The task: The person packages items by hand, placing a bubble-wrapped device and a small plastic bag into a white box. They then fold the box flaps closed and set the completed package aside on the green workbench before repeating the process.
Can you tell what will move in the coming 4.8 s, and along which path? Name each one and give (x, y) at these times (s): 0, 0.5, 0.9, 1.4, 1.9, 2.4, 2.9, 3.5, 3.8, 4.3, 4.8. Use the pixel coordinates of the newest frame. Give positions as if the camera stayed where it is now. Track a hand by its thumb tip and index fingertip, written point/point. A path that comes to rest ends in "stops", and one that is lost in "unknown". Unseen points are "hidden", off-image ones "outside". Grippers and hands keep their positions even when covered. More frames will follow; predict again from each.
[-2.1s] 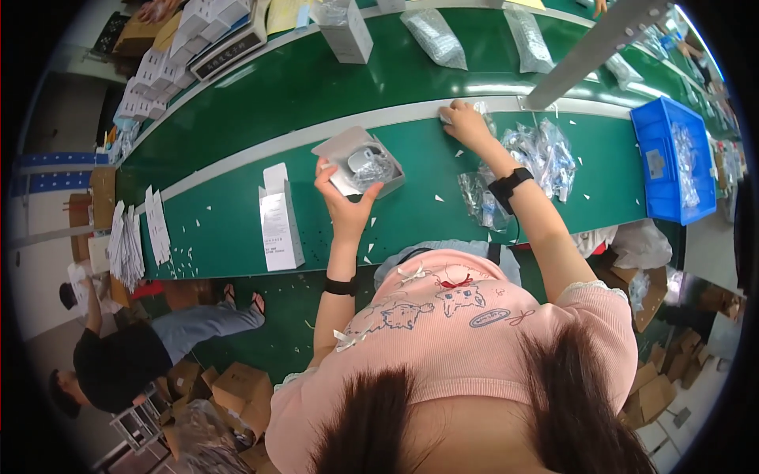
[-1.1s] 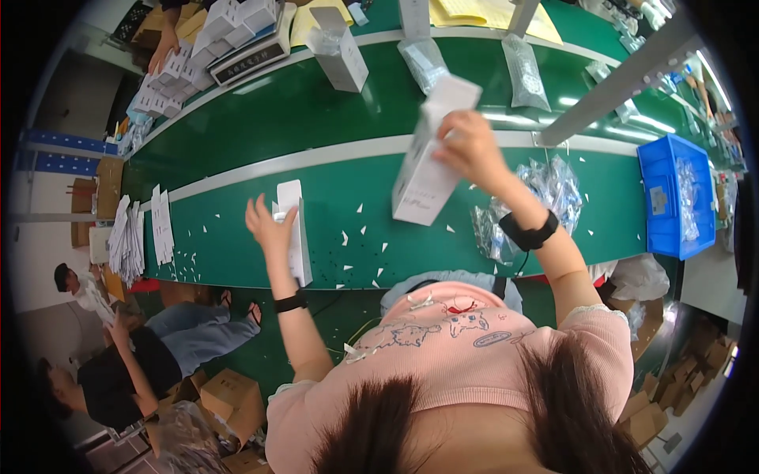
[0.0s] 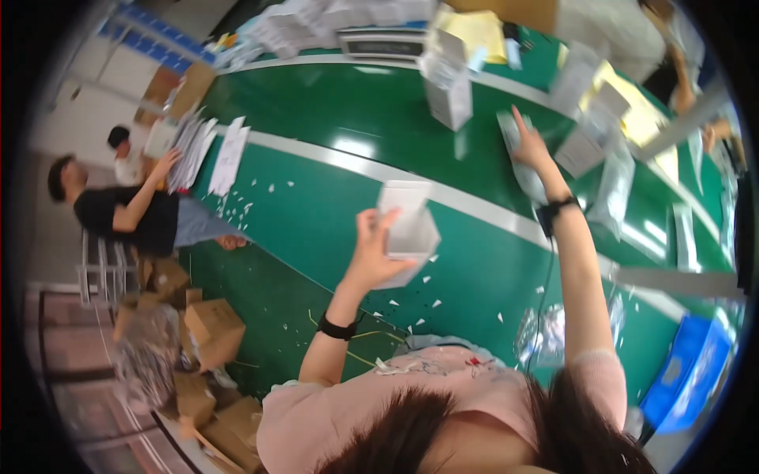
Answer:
white carton: (406, 235) (454, 265) (459, 303) (455, 272) (464, 273) (515, 311) (512, 316) (508, 315) (512, 312) (507, 302) (535, 136)
bubble-wrapped device: (522, 154) (550, 273) (498, 307) (461, 279) (467, 275) (515, 313) (512, 319) (506, 315) hidden hidden hidden
bubble-wrapped device: (613, 190) (613, 190) (613, 190) (579, 165) (558, 224) (631, 357) stops
small plastic accessory bag: hidden hidden hidden hidden hidden hidden (611, 312) (595, 333) (511, 280) hidden hidden
left hand: (409, 266)/(391, 211) (463, 288)/(446, 251) (481, 303)/(456, 274) (469, 287)/(434, 267) (469, 286)/(431, 265) (502, 316)/(487, 287) (498, 311)/(495, 294) (490, 275)/(479, 272) (497, 270)/(485, 266) (465, 274)/(450, 243) (438, 305)/(435, 257)
right hand: (513, 153)/(510, 109) (575, 234)/(595, 205) (485, 282)/(518, 254) (555, 201)/(571, 177) (576, 241)/(575, 225) (612, 360)/(622, 357) (611, 322)/(621, 316) (598, 335)/(605, 336) (508, 312)/(515, 306) (519, 296)/(523, 294) (533, 134)/(533, 128)

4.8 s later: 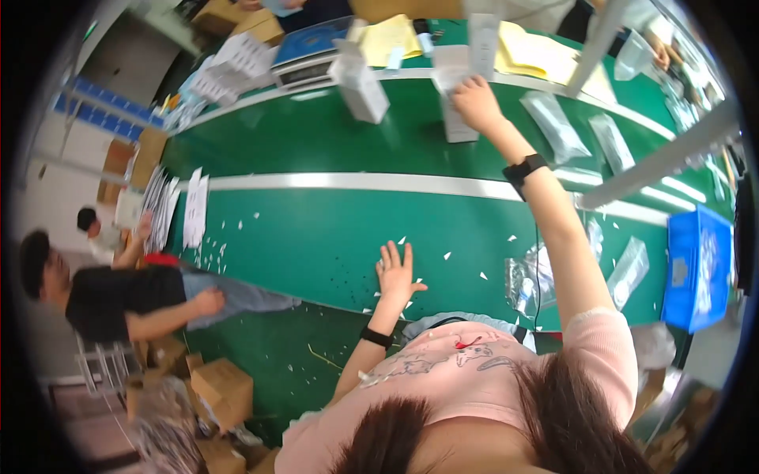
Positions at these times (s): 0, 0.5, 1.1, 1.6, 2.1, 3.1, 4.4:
white carton: (457, 97) (300, 153) stops
bubble-wrapped device: (555, 124) (540, 118) (520, 155) (573, 246) (609, 232) (608, 243) (608, 243)
bubble-wrapped device: (612, 145) (612, 145) (612, 145) (612, 145) (612, 145) (496, 181) (483, 201)
right hand: (462, 104)/(461, 98) (540, 132)/(549, 109) (508, 180)/(524, 168) (591, 256)/(587, 243) (590, 235)/(605, 217) (497, 201)/(504, 184) (469, 222)/(483, 202)

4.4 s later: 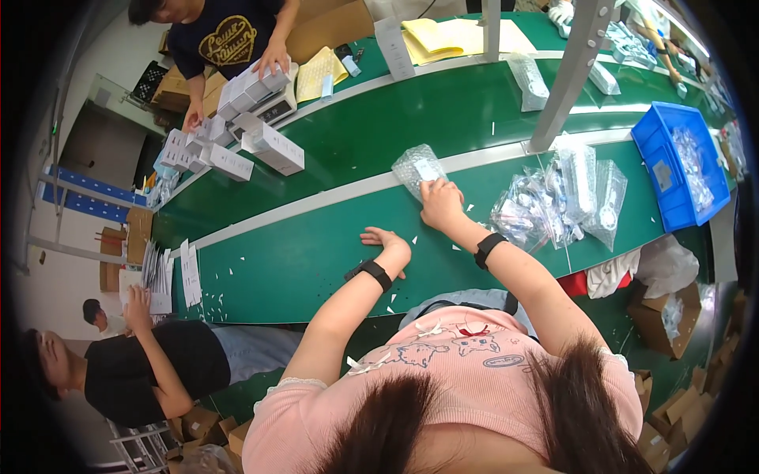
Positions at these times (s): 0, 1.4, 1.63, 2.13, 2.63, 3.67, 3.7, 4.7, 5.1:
white carton: hidden (161, 275) (161, 275) (161, 275) (299, 233) (369, 236) (370, 231) (406, 238) (395, 220)
bubble-wrapped device: (421, 173) (422, 170) (420, 171) (419, 171) (414, 184) (437, 219) (437, 219) (388, 193) (389, 216)
bubble-wrapped device: (529, 81) (529, 81) (529, 81) (529, 81) (529, 81) (459, 139) (460, 141) (476, 150) (476, 150)
left hand: (398, 281)/(375, 236) (396, 280)/(373, 243) (397, 281)/(373, 239) (397, 280)/(374, 244) (307, 228)/(274, 217) (381, 255)/(349, 228) (384, 252)/(350, 223) (430, 241)/(387, 228) (420, 239)/(371, 230)
right hand: (429, 206)/(436, 183) (432, 204)/(436, 185) (432, 204)/(436, 185) (433, 205)/(437, 185) (436, 218)/(435, 197) (483, 176)/(475, 159) (474, 184)/(465, 163) (406, 201)/(407, 169) (495, 186)/(499, 165)

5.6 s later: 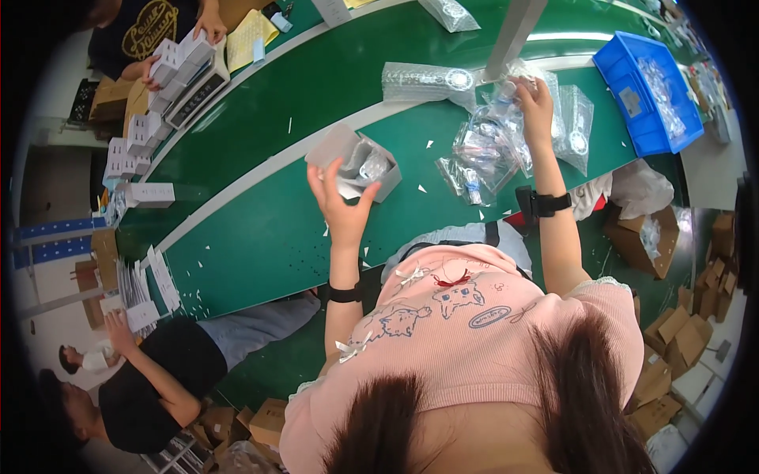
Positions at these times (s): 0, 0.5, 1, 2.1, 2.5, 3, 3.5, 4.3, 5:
white carton: (356, 166) (351, 163) (338, 158) (179, 158) stops
white carton: hidden hidden hidden (256, 205) (287, 209) (369, 149) (411, 173) (379, 151) (373, 148)
bubble-wrapped device: (366, 164) (354, 162) (342, 160) hidden hidden hidden hidden hidden hidden
bubble-wrapped device: (448, 12) (448, 12) (448, 12) (394, 52) (426, 53) (429, 53) (415, 104) (385, 164) hidden
small plastic accessory bag: (517, 85) (346, 171) hidden hidden hidden hidden hidden hidden hidden
small plastic accessory bag: hidden hidden hidden hidden hidden hidden hidden (477, 151) (406, 153)
left hand: (376, 182)/(342, 167) (340, 163)/(331, 169) (319, 155)/(312, 161) (354, 176)/(338, 164) (287, 183)/(255, 173) (391, 173)/(357, 144) (419, 174)/(371, 160) (400, 177)/(357, 167) (375, 157)/(363, 157)
right hand: (515, 88)/(517, 80) (377, 173)/(368, 166) (402, 135)/(385, 112) (435, 60)/(417, 49) (463, 68)/(445, 43) (436, 63)/(441, 33) (397, 108)/(450, 58) (468, 181)/(460, 156) (432, 153)/(424, 146)

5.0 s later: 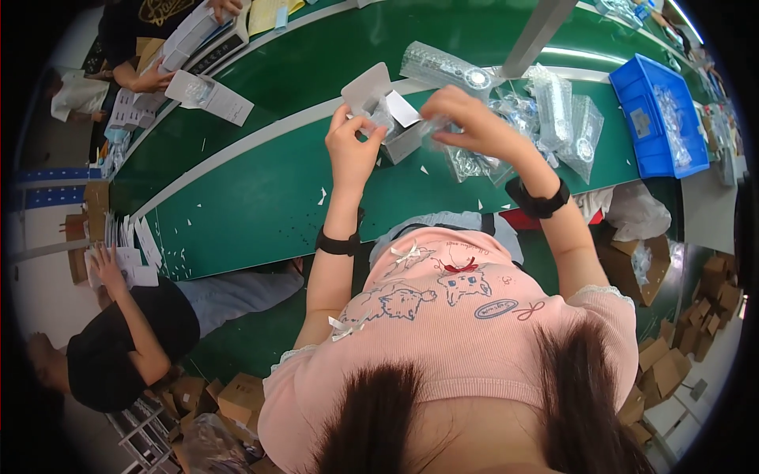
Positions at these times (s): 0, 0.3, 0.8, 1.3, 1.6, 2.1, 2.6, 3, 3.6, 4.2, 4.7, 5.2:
white carton: (384, 115) (386, 114) (383, 115) (376, 111) (379, 102) outside outside stops
small plastic accessory bag: (415, 127) (381, 112) (375, 111) (374, 116) hidden hidden hidden hidden hidden hidden hidden hidden
left hand: (383, 128)/(371, 127) (379, 129)/(368, 129) (378, 128)/(369, 128) (378, 131)/(369, 131) (382, 133)/(366, 123) (378, 186)/(356, 174) (381, 187)/(361, 174) unknown
right hand: (441, 130)/(434, 121) (431, 117)/(409, 117) (407, 116)/(394, 109) (414, 138)/(385, 109) (407, 144)/(399, 78) (429, 0)/outside (441, 163)/(421, 147) (448, 176)/(432, 160) (450, 180)/(435, 163) (449, 182)/(433, 166) (447, 174)/(433, 158) (427, 167)/(412, 146)

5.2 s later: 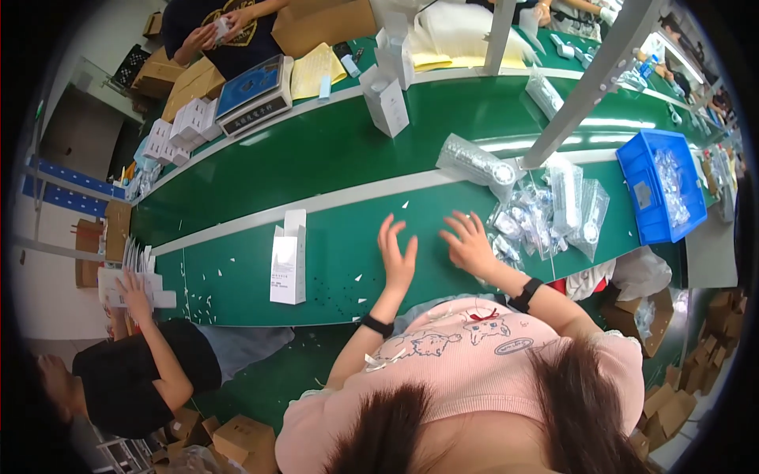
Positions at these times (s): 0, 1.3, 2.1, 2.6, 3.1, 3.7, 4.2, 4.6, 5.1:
white carton: (288, 260) (291, 257) (417, 210) (432, 224) (415, 219) (429, 213) (419, 205) (417, 203) (420, 195)
bubble-wrapped device: (477, 164) (467, 163) (477, 208) (455, 180) (426, 189) (427, 223) (419, 209) hidden hidden
small plastic accessory bag: hidden (469, 266) (469, 266) (469, 266) (469, 266) (469, 266) (470, 267) (434, 219) (420, 195)
left hand: (410, 240)/(403, 224) (300, 249)/(276, 224) (443, 248)/(401, 212) (446, 243)/(414, 214) (420, 217)/(380, 211) (447, 247)/(418, 238) (429, 230)/(399, 208) (414, 213)/(406, 213) (365, 195)/(346, 179)
right hand: (453, 252)/(443, 234) (469, 169)/(458, 139) (494, 174)/(480, 170) (484, 160)/(489, 150) (442, 200)/(450, 169) (445, 242)/(438, 216) (475, 265)/(465, 251) (454, 214)/(452, 206) (439, 213)/(436, 207)

